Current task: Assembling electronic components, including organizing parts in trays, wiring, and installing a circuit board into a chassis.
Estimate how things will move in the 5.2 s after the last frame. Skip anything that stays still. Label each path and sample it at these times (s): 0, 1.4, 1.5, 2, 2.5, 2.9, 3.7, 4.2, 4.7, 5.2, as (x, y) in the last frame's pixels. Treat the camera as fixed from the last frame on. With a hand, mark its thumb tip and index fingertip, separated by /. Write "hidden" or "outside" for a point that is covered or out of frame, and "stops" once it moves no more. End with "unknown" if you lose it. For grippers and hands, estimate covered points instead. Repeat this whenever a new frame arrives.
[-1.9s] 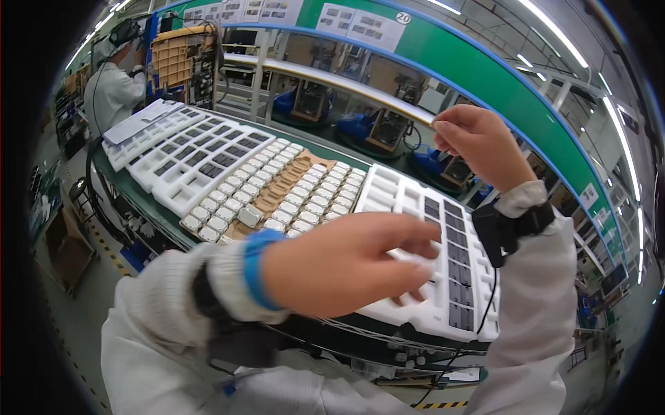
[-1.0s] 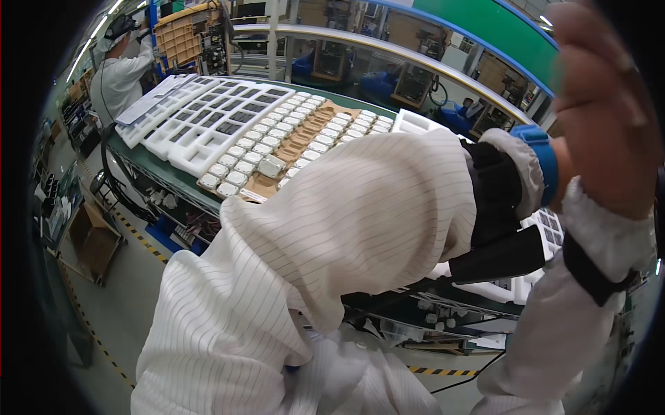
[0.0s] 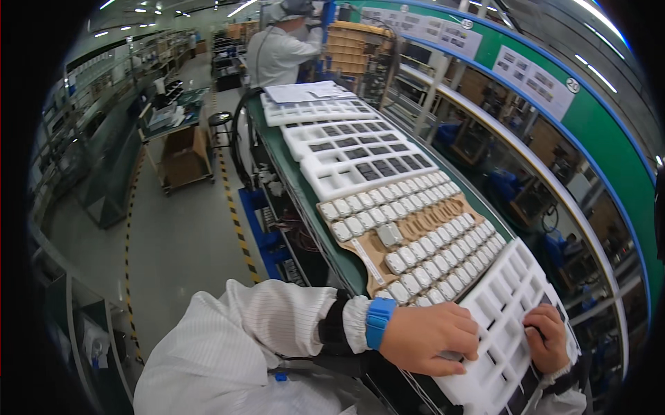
stack of black plastic parts: (452, 356) hidden hidden (514, 351) (507, 337) (500, 343) (508, 335) (515, 299) (495, 309) (495, 294)
left hand: (457, 368)/(468, 356) (478, 356)/(480, 344) (494, 353)/(502, 338) (514, 361)/(524, 336) (508, 354)/(512, 333) (501, 360)/(508, 340) (507, 349)/(513, 330) (517, 312)/(516, 310) (513, 304)/(521, 278) (502, 285)/(511, 275)
right hand: (530, 331)/(531, 324) (542, 319)/(549, 321) (560, 306)/(562, 314) (534, 328)/(528, 325) (545, 302)/(546, 301) (536, 306)/(536, 301) (546, 301)/(553, 301) (557, 295)/(556, 292) (503, 281)/(514, 261) (597, 356)/(595, 354)

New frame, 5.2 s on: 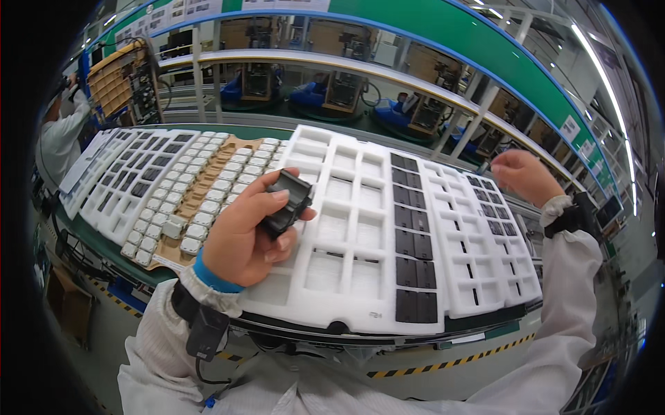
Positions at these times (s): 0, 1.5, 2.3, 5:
stack of black plastic parts: (286, 202) (311, 201) (305, 206) outside
left hand: (276, 191)/(295, 171) (306, 205)/(315, 178) (305, 206)/(313, 178) (144, 414)/(143, 407)
right hand: (495, 170)/(492, 169) (504, 218)/(505, 218) (515, 208)/(514, 207) (145, 346)/(145, 350)

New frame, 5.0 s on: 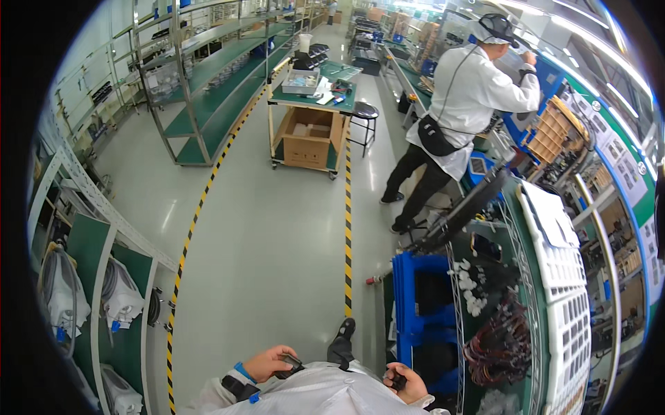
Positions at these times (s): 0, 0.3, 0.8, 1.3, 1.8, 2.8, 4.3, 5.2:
stack of black plastic parts: (289, 365) (297, 306) (311, 228) (311, 159) (352, 113) (382, 89) (434, 100) (433, 101)
small bunch of black plastic parts: (399, 382) (394, 319) (401, 254) (405, 198) (407, 159) (421, 123) (431, 117) hidden
left hand: (293, 365)/(299, 357) (307, 313)/(304, 307) (321, 227)/(320, 227) (316, 154)/(319, 155) (348, 109)/(355, 109) (379, 85)/(388, 88) (435, 96)/(437, 102) (434, 99)/(436, 105)
right hand: (401, 369)/(393, 366) (393, 306)/(386, 304) (403, 242)/(397, 240) (393, 190)/(390, 194) (404, 159)/(403, 156) (417, 121)/(419, 123) (430, 113)/(431, 117) (421, 116)/(418, 117)

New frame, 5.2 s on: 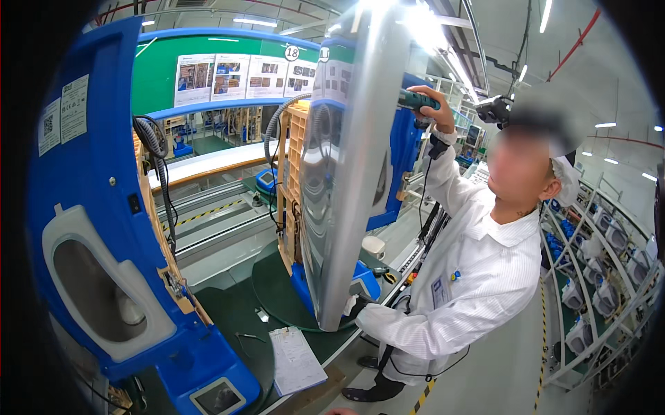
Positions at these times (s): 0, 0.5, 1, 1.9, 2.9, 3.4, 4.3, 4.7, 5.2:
stack of black plastic parts: outside outside outside outside (264, 347) (260, 337) (259, 344) stops
small bunch of black plastic parts: hidden hidden (336, 406) (278, 361) hidden hidden hidden hidden hidden
left hand: outside outside outside outside (280, 358)/(280, 355) (269, 357)/(267, 347) (274, 369)/(265, 352) (271, 367)/(262, 354) (282, 403)/(278, 395)
right hand: outside (334, 414)/(330, 412) (327, 402)/(325, 398) (274, 365)/(276, 357) (381, 387)/(380, 389) (393, 402)/(394, 401) (393, 407)/(393, 405) (393, 406)/(392, 404) (383, 405)/(384, 404)

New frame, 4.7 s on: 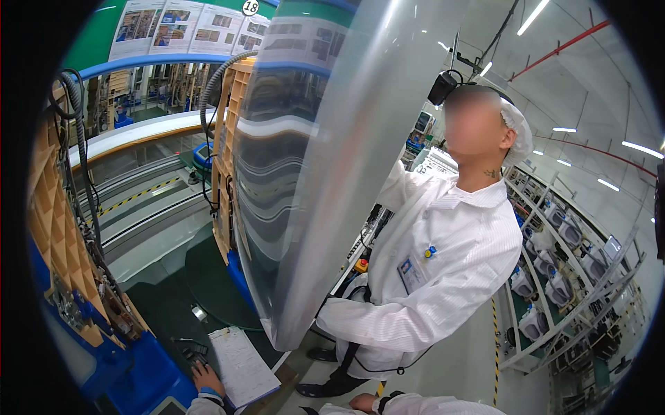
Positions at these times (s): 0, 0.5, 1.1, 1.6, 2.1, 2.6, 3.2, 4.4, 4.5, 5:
left hand: (216, 381)/(205, 366) outside/(232, 409) outside outside outside outside outside outside outside outside
right hand: (356, 409)/(354, 407) (344, 409)/(345, 406) (321, 391)/(323, 388) (276, 400)/(277, 394) outside unknown

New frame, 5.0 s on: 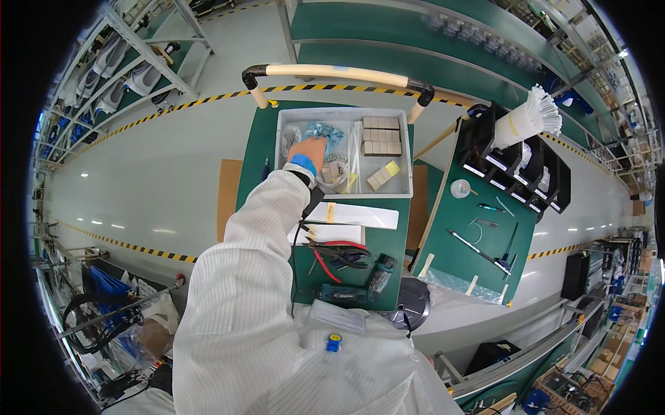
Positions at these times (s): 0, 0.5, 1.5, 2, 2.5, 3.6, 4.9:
left hand: (316, 151)/(317, 148) (315, 148)/(314, 143) (278, 140)/(285, 135) (289, 146)/(291, 141) (287, 148)/(286, 147) (355, 247)/(360, 249) outside
right hand: (412, 353)/(411, 356) (416, 343)/(413, 346) (417, 340)/(414, 342) (412, 343)/(410, 345) (410, 344)/(408, 347) (413, 324)/(409, 325) outside

